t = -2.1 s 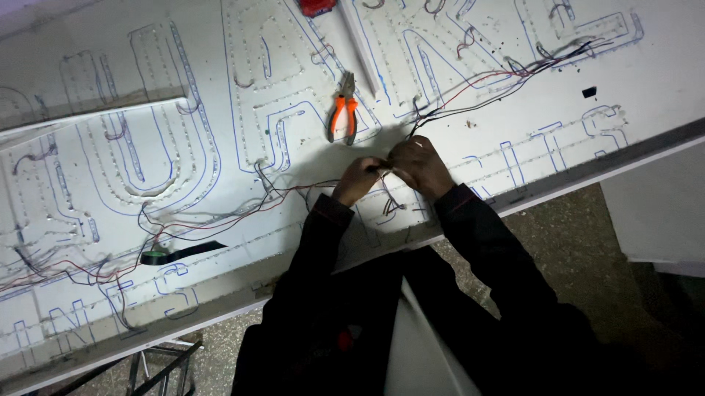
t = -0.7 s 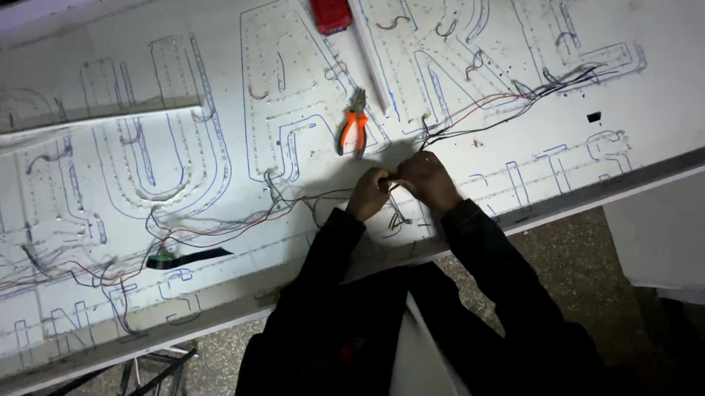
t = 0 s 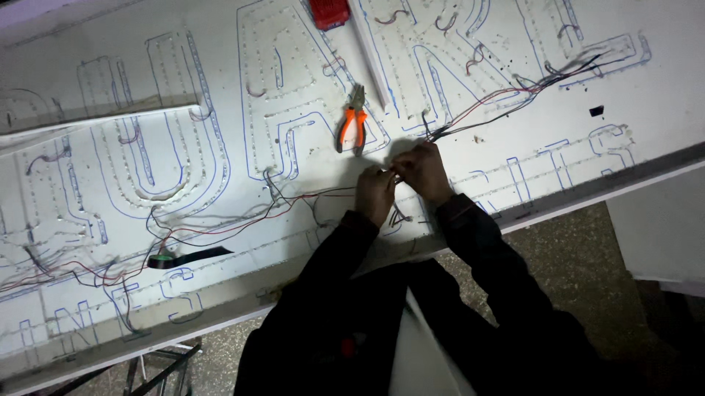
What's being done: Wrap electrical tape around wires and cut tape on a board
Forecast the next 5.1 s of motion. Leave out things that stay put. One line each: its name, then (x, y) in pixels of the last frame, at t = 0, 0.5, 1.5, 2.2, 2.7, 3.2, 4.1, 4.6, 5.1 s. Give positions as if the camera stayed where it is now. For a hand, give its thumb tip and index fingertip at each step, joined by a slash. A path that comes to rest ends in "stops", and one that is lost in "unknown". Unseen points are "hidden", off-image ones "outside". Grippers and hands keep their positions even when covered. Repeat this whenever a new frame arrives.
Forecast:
red and black wires: (388, 178) (387, 178) (389, 180) (389, 178) (389, 178) (391, 176) (378, 184) (372, 187) (364, 186)
left hand: (394, 179)/(395, 178) (389, 175)/(393, 172) (392, 176)/(392, 172) (390, 173)/(391, 168) (393, 175)/(395, 170) (392, 175)/(392, 172) (376, 187)/(373, 189) (348, 189)/(348, 183) (212, 239)/(214, 235)
right hand: (388, 163)/(393, 165) (387, 174)/(391, 164) (393, 169)/(398, 161) (396, 162)/(402, 159) (397, 173)/(396, 166) (392, 177)/(392, 170) (393, 183)/(393, 179) (396, 183)/(393, 181) (319, 259)/(316, 251)

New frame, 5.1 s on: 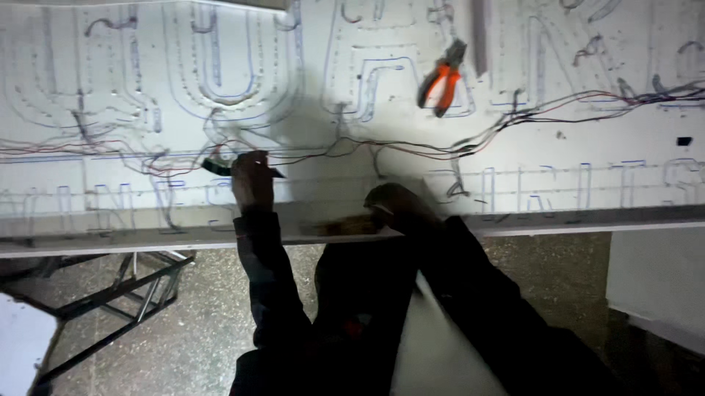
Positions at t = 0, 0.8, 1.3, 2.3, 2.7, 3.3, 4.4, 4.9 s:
black electrical tape roll with green core: (218, 165) (225, 186) (227, 188) (228, 156) (238, 162) (248, 164) (221, 156) (189, 161)
left hand: (265, 156)/(268, 153) (230, 183)/(231, 176) (242, 183)/(248, 173) (239, 160)/(258, 155) (259, 172)/(262, 164) (263, 182)/(267, 175) (230, 163)/(239, 167) (204, 155)/(198, 173)
right hand: (371, 206)/(367, 198) (257, 182)/(259, 168) (252, 196)/(261, 192) (285, 182)/(287, 178) (300, 177)/(304, 180) (321, 157)/(320, 158) (350, 199)/(345, 204) (369, 205)/(372, 221)

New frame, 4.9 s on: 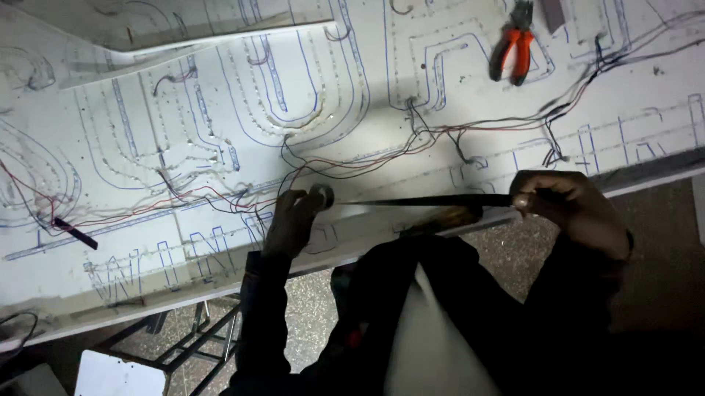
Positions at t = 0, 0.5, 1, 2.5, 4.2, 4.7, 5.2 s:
black electrical tape roll with green core: (321, 197) (298, 208) (287, 199) (293, 192) stops
yellow and black utility knife: (443, 221) (443, 221) (443, 221) (443, 221) (448, 183) (433, 175) (434, 175)
left hand: (313, 189)/(310, 208) (310, 205)/(302, 204) (304, 196)/(295, 200) (314, 188)/(290, 182) (417, 202)/(421, 173) (429, 215)/(422, 173) (428, 214)/(422, 175)
right hand: (513, 200)/(522, 216) (519, 237)/(509, 245) (447, 158)/(461, 164) (469, 158)/(494, 148) (489, 182)/(460, 180) (437, 174)/(444, 181) (455, 204)/(446, 189)

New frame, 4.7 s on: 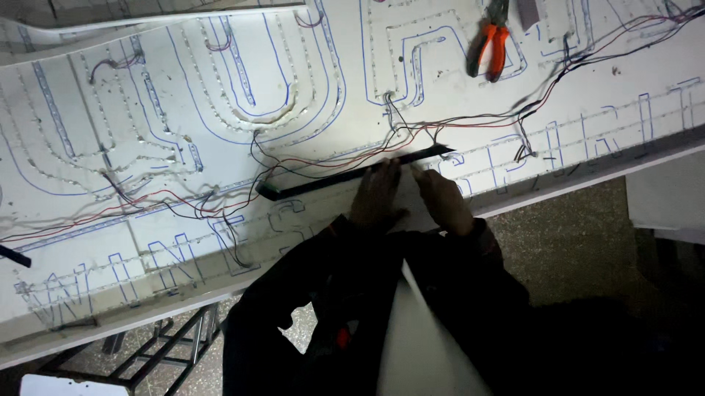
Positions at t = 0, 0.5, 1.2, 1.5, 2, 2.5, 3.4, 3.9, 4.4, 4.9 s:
yellow and black utility knife: (422, 178) (423, 179) (416, 183) (399, 183) (387, 185) (388, 187) (393, 183) (389, 185) (391, 191) (388, 193)
left hand: (407, 210)/(399, 168) (405, 210)/(399, 170) (402, 212)/(389, 170) (391, 210)/(368, 169) (387, 213)/(361, 166) (388, 213)/(358, 168) (380, 221)/(371, 183) (375, 227)/(365, 184) (371, 227)/(356, 189) (370, 220)/(358, 186)
right hand: (414, 170)/(420, 175) (431, 198)/(422, 183) (412, 183)/(420, 187) (398, 194)/(400, 189) (389, 192)/(387, 184) (392, 199)/(393, 187) (395, 197)/(388, 182) (385, 180)/(391, 193) (388, 183)/(399, 205) (386, 195)/(394, 206)

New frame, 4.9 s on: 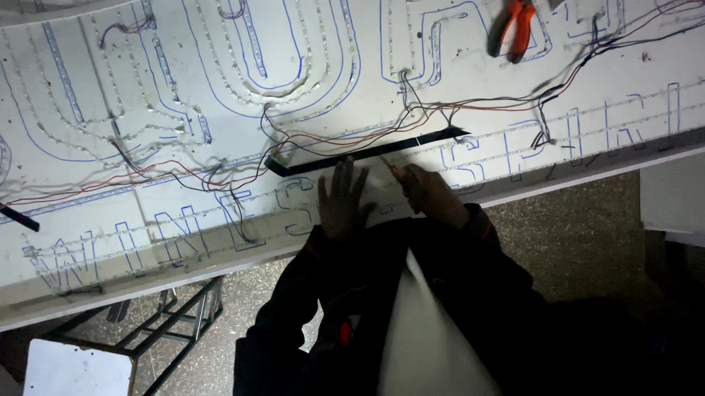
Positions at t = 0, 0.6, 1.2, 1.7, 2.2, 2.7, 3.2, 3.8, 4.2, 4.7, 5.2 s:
yellow and black utility knife: (399, 174) (375, 172) (364, 175) (366, 179) (329, 177) (329, 181) (347, 192) (413, 196) stops
short piece of black tape: (443, 135) (443, 135) (443, 135) (443, 135) (443, 135) (443, 135) (443, 135) (440, 135) (438, 143) (418, 147) (459, 139)
left hand: (378, 203)/(367, 168) (373, 190)/(340, 158) (369, 195)/(332, 159) (364, 195)/(323, 161) (344, 201)/(303, 170) (345, 200)/(302, 168) (340, 198)/(302, 166) (361, 174)/(347, 157) (404, 153)/(409, 158) (413, 118)/(420, 122) (460, 137)/(458, 127)
right hand: (396, 177)/(404, 189) (381, 183)/(379, 177) (353, 180)/(358, 176) (355, 178)/(362, 179) (317, 174)/(324, 178) (321, 191)/(328, 181) (346, 195)/(347, 187) (452, 134)/(469, 131) (452, 149)/(456, 148) (434, 195)/(428, 172) (447, 155)/(456, 145)

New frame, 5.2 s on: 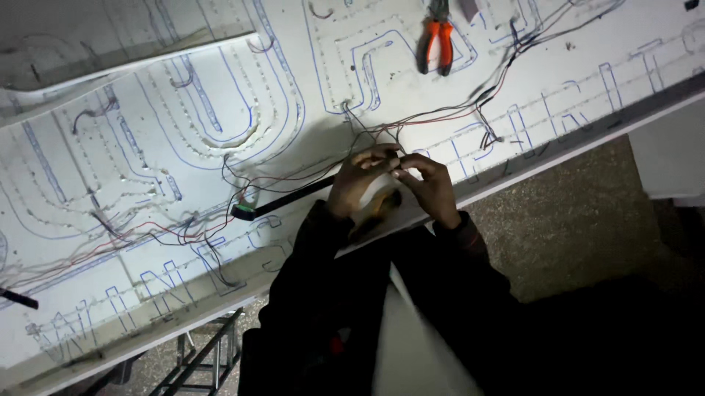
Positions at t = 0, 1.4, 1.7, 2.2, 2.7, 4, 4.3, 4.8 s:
red and black wires: (443, 113) (435, 115) (434, 120) (434, 120) (437, 125) stops
short piece of black tape: (393, 160) (436, 121) (429, 131) (414, 155) (408, 147) (406, 149) stops
left hand: (395, 157)/(393, 148) (399, 141)/(396, 138) (389, 145)/(389, 144) (399, 143)/(391, 135) (409, 142)/(401, 137) (404, 162)/(400, 137) (400, 153)/(398, 136) (391, 150)/(399, 141)
right hand: (389, 174)/(396, 164) (424, 124)/(420, 129) (429, 138)/(427, 138) (412, 147)/(410, 140) (399, 145)/(399, 143) (400, 139)/(399, 132) (402, 144)/(402, 140) (404, 142)/(405, 152)

